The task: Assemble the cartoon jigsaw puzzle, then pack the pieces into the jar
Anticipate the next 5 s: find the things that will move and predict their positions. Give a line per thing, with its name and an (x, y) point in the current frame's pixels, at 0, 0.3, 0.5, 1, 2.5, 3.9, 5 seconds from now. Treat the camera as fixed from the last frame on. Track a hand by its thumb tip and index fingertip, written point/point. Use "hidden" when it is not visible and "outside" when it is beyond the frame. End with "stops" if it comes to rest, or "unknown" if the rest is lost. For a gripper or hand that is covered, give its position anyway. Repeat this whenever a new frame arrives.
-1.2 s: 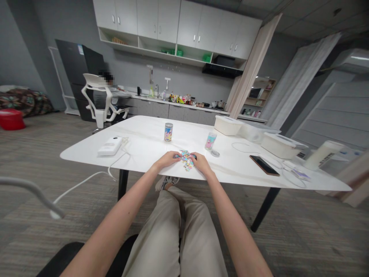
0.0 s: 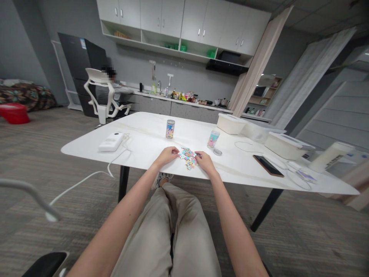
right hand: (196, 157)/(193, 153) (198, 157)/(193, 154) (198, 158)/(192, 157) (198, 159)/(193, 156) (190, 162)/(187, 160) (202, 155)/(199, 150) (207, 138)/(206, 136)

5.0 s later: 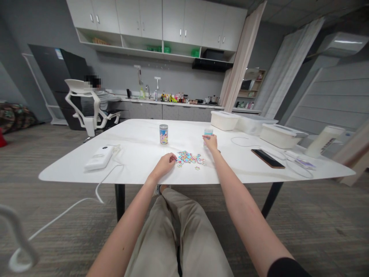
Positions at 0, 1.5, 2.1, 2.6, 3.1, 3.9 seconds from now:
clear plastic jar with blue and pink label: (208, 137) (185, 157) (197, 145) (199, 145) (212, 141) (202, 142)
right hand: (204, 138)/(202, 136) (188, 160)/(181, 150) (193, 148)/(202, 138) (195, 146)/(204, 138) (208, 142)/(216, 137) (199, 147)/(205, 139)

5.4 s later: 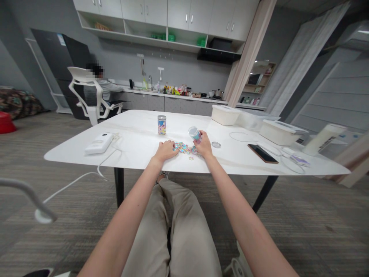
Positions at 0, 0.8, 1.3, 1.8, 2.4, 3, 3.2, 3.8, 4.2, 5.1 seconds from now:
clear plastic jar with blue and pink label: (196, 135) (193, 138) (190, 139) (188, 141) (187, 142) (191, 137) (190, 136) (191, 137) (191, 137) (187, 139)
left hand: (178, 150)/(175, 148) (178, 147)/(178, 146) (176, 140)/(176, 141) (177, 142)/(179, 142) (178, 143)/(182, 142) (181, 152)/(180, 149) (181, 151)/(180, 150) (178, 149)/(181, 149) (175, 142)/(177, 143) (175, 141)/(179, 140)
right hand: (195, 141)/(198, 132) (193, 144)/(195, 134) (194, 145)/(192, 135) (193, 144)/(188, 135) (191, 145)/(186, 136) (194, 142)/(192, 133) (194, 142)/(192, 133) (194, 143)/(193, 133) (194, 143)/(193, 133) (191, 144)/(188, 136)

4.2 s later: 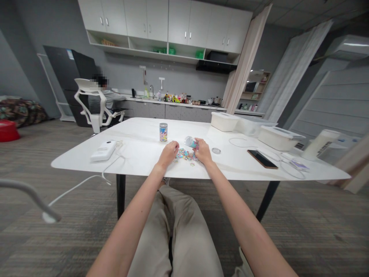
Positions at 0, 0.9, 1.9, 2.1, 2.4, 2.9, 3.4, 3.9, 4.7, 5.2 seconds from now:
left hand: (177, 148)/(179, 149) (177, 147)/(180, 147) (178, 154)/(179, 153) (178, 153)/(179, 152) (176, 148)/(177, 146) (177, 146)/(179, 147) (174, 148)/(177, 147) (179, 156)/(178, 155) (177, 146)/(178, 147) (177, 147)/(179, 147)
right hand: (196, 149)/(194, 140) (193, 151)/(189, 142) (195, 146)/(198, 138) (194, 147)/(197, 139) (193, 149)/(194, 140) (193, 151)/(189, 142) (192, 146)/(195, 137) (195, 144)/(201, 136) (193, 150)/(191, 141) (192, 152)/(187, 143)

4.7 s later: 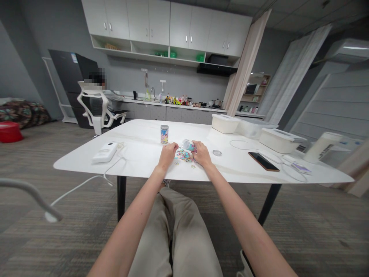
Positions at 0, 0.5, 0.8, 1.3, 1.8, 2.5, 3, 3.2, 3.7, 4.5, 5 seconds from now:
clear plastic jar with blue and pink label: (189, 145) (187, 149) (186, 149) (199, 140) (197, 141) (189, 146) (186, 150) (186, 148) (195, 140) (193, 143) (187, 146)
left hand: (177, 148)/(179, 148) (178, 148)/(180, 149) (180, 151)/(181, 152) (174, 156)/(176, 156) (175, 157)/(176, 158) (175, 147)/(178, 148) (180, 150)/(182, 148) (180, 149)/(180, 148) (178, 162)/(181, 162) (178, 154)/(180, 153) (175, 147)/(177, 147)
right hand: (193, 151)/(191, 142) (193, 153)/(188, 144) (192, 153)/(187, 145) (196, 144)/(203, 137) (195, 146)/(200, 139) (193, 152)/(191, 142) (191, 153)/(187, 145) (191, 153)/(188, 143) (193, 146)/(199, 137) (192, 148)/(196, 139) (191, 152)/(190, 142)

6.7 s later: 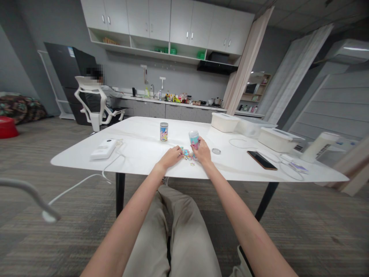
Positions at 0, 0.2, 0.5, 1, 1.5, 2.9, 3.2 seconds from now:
clear plastic jar with blue and pink label: (194, 139) (194, 140) (192, 141) (187, 145) (186, 147) (193, 140) (186, 145)
left hand: (182, 156)/(183, 156) (182, 152)/(182, 153) (181, 151)/(181, 152) (177, 146)/(179, 146) (179, 148)/(182, 148) (176, 149)/(177, 150) (175, 145)/(178, 145)
right hand: (192, 145)/(198, 137) (192, 146)/(197, 137) (192, 147)/(196, 138) (192, 151)/(190, 142) (190, 151)/(187, 143) (192, 147)/(196, 138) (191, 150)/(189, 141)

